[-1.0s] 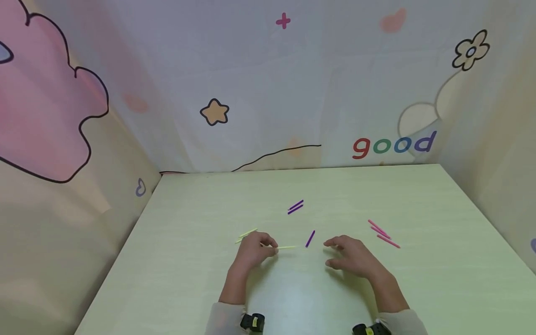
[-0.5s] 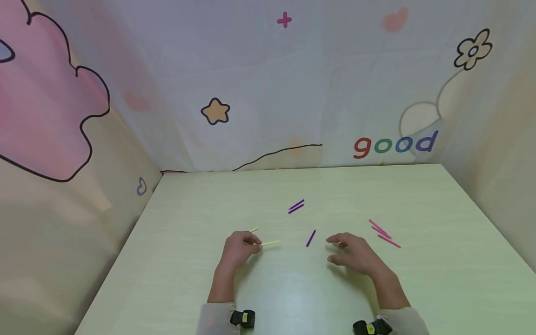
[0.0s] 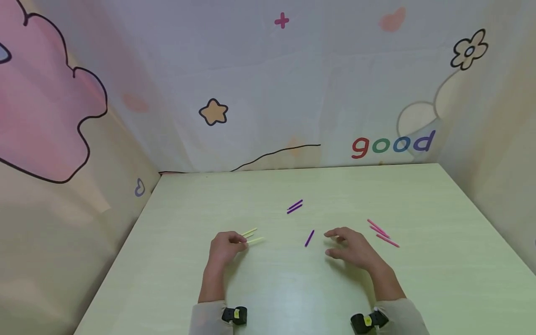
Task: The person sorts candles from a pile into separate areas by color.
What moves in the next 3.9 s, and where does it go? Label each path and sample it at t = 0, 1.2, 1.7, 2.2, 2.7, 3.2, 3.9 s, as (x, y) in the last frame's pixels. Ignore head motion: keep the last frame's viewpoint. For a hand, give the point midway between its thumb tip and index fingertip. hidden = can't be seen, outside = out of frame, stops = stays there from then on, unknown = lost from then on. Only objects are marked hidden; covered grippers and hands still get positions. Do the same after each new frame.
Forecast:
purple candle: (310, 238) (310, 238) (309, 239) (305, 240) (305, 239) (305, 238) (306, 224)
left hand: (250, 238) (242, 240) (242, 240) (243, 239) (247, 238) (250, 243) (268, 244)
right hand: (325, 238) (315, 228) (313, 229) (314, 233) (315, 233) (316, 233) (315, 220)

